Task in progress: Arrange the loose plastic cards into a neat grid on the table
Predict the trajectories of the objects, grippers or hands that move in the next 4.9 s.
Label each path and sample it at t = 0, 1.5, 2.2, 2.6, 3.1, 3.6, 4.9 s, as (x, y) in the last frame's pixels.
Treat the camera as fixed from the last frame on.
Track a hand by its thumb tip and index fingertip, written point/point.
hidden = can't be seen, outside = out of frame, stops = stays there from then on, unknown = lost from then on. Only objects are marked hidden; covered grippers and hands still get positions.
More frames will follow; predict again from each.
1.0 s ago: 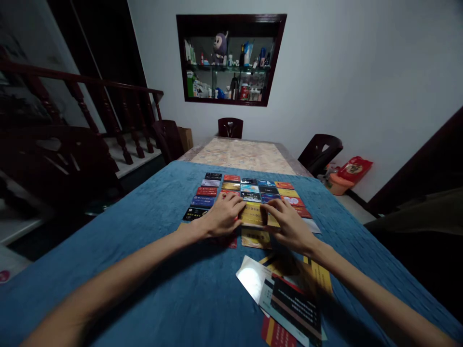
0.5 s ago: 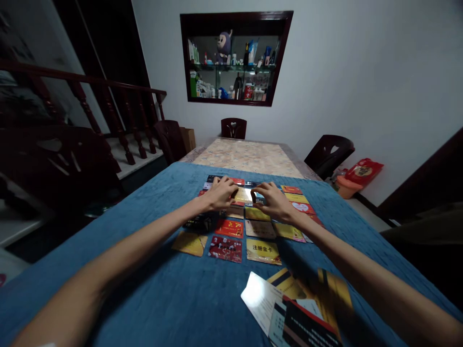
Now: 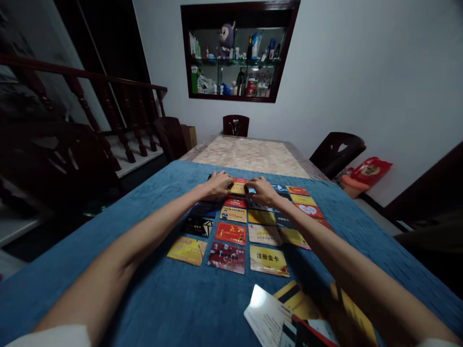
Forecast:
black plastic card: (313, 338) (313, 338) (313, 338) (313, 338) (313, 338) (313, 338) (300, 322)
left hand: (229, 192)/(229, 191) (228, 194)/(229, 194) (227, 191)/(230, 193) (230, 192)/(231, 194) (238, 212)/(237, 213) (265, 258)/(265, 258) outside
right hand: (249, 195)/(245, 190) (247, 196)/(243, 194) (247, 195)/(244, 190) (255, 196)/(250, 194) (272, 216)/(267, 218) (294, 256)/(288, 257) outside/(314, 335)

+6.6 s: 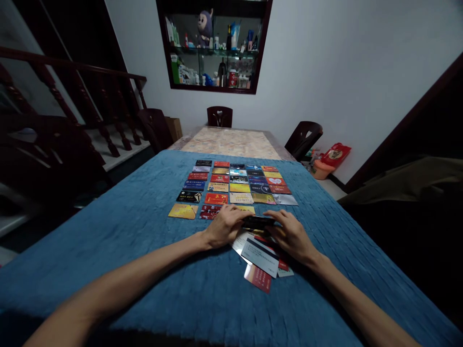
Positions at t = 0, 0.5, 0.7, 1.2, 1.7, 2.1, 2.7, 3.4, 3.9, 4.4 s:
black plastic card: (258, 223) (256, 221) (255, 219) (254, 216) (246, 210) (232, 201) (211, 177) (205, 162) stops
left hand: (240, 223)/(254, 216) (238, 217)/(250, 210) (238, 216)/(250, 210) (236, 214)/(249, 205) (232, 211)/(243, 198) (221, 208)/(228, 190) (201, 185)/(207, 173) (198, 167)/(202, 161) (198, 165)/(202, 162) (198, 166)/(203, 165)
right hand: (270, 225)/(262, 215) (265, 226)/(262, 215) (266, 224)/(262, 214) (265, 221)/(262, 209) (256, 214)/(255, 201) (241, 207)/(237, 190) (218, 184)/(215, 172) (212, 167)/(209, 161) stops

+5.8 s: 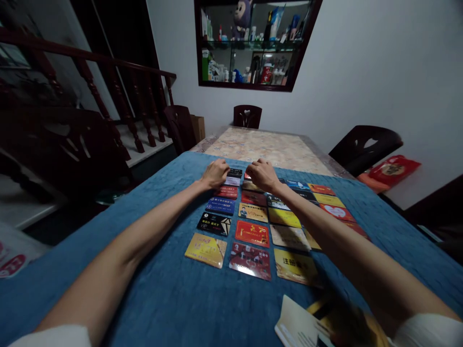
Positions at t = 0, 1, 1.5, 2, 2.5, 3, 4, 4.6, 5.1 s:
silver-grey plastic card: outside outside outside (318, 343) (306, 327) (304, 299) (316, 295) (303, 291) (301, 287)
left hand: (228, 170)/(229, 174) (320, 330)/(324, 325) outside outside outside/(309, 346) (312, 328)/(307, 324) (311, 327)/(316, 326) (313, 327)/(337, 328) (292, 310)/(313, 312)
right hand: (249, 172)/(247, 175) (302, 242)/(300, 245) (329, 283)/(320, 283) (348, 335)/(337, 323) outside (337, 335)/(321, 323) (370, 335)/(356, 324) (339, 329)/(321, 316) (346, 320)/(322, 300)

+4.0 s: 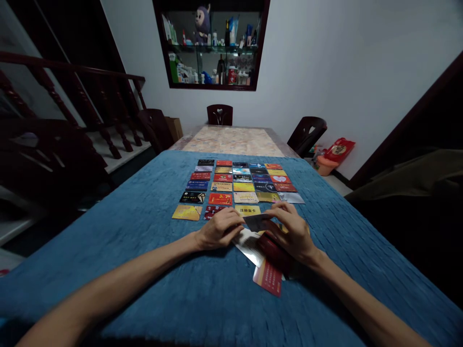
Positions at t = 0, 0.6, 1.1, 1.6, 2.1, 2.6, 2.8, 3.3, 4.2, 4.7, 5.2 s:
silver-grey plastic card: (256, 223) (250, 224) (251, 224) (251, 222) (250, 219) (251, 217) (250, 216) (241, 206) (205, 171) (200, 167) (202, 167)
left hand: (243, 227)/(247, 228) (244, 227)/(253, 222) (238, 227)/(247, 223) (236, 226)/(246, 216) (235, 220)/(245, 211) (236, 223)/(244, 208) (236, 223)/(245, 205) (228, 214)/(237, 197) (197, 180)/(202, 168) (193, 172)/(196, 167) (195, 172)/(199, 168)
right hand: (266, 220)/(261, 218) (257, 226)/(250, 224) (265, 225)/(255, 220) (263, 224)/(256, 215) (262, 224)/(256, 211) (262, 224)/(256, 209) (262, 222)/(257, 206) (254, 214)/(248, 195) (218, 177)/(213, 170) (210, 171)/(208, 169) (211, 172)/(209, 170)

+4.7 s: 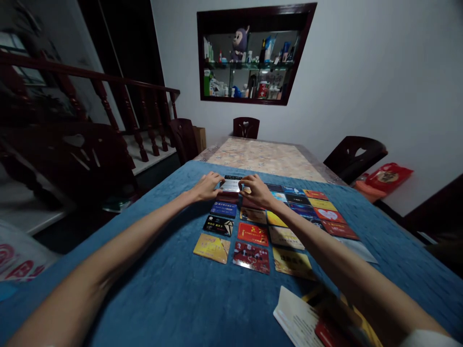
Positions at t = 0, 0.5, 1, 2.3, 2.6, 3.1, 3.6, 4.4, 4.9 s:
red plastic card: (329, 334) (329, 334) (329, 334) (329, 334) (329, 334) (329, 334) (329, 334) (336, 343) (326, 324)
left hand: (221, 190)/(224, 185) (222, 189)/(226, 184) (222, 190)/(227, 185) (223, 185)/(226, 186) (230, 195)/(233, 198) (254, 226)/(257, 229) (317, 317)/(321, 312) outside/(341, 342) (327, 329)/(324, 323)
right hand: (240, 192)/(238, 188) (239, 190)/(237, 187) (238, 191)/(237, 189) (249, 191)/(244, 187) (259, 195)/(257, 198) (292, 224)/(289, 227) (332, 276)/(322, 275) (348, 337)/(343, 333) outside/(339, 339)

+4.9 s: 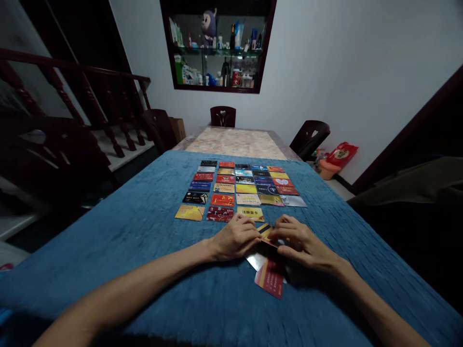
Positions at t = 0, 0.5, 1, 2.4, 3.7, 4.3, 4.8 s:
red plastic card: (268, 245) (266, 234) (266, 231) (265, 228) (257, 220) (249, 215) (225, 193)
left hand: (260, 241)/(262, 241) (254, 232)/(262, 232) (251, 231)/(259, 228) (249, 227)/(256, 217) (242, 217)/(250, 211) (233, 221)/(243, 199) (211, 199)/(221, 183)
right hand: (274, 249)/(267, 244) (276, 236)/(269, 237) (275, 233)/(267, 232) (278, 225)/(272, 224) (272, 227)/(267, 212) (262, 223)/(257, 204) (236, 200)/(231, 185)

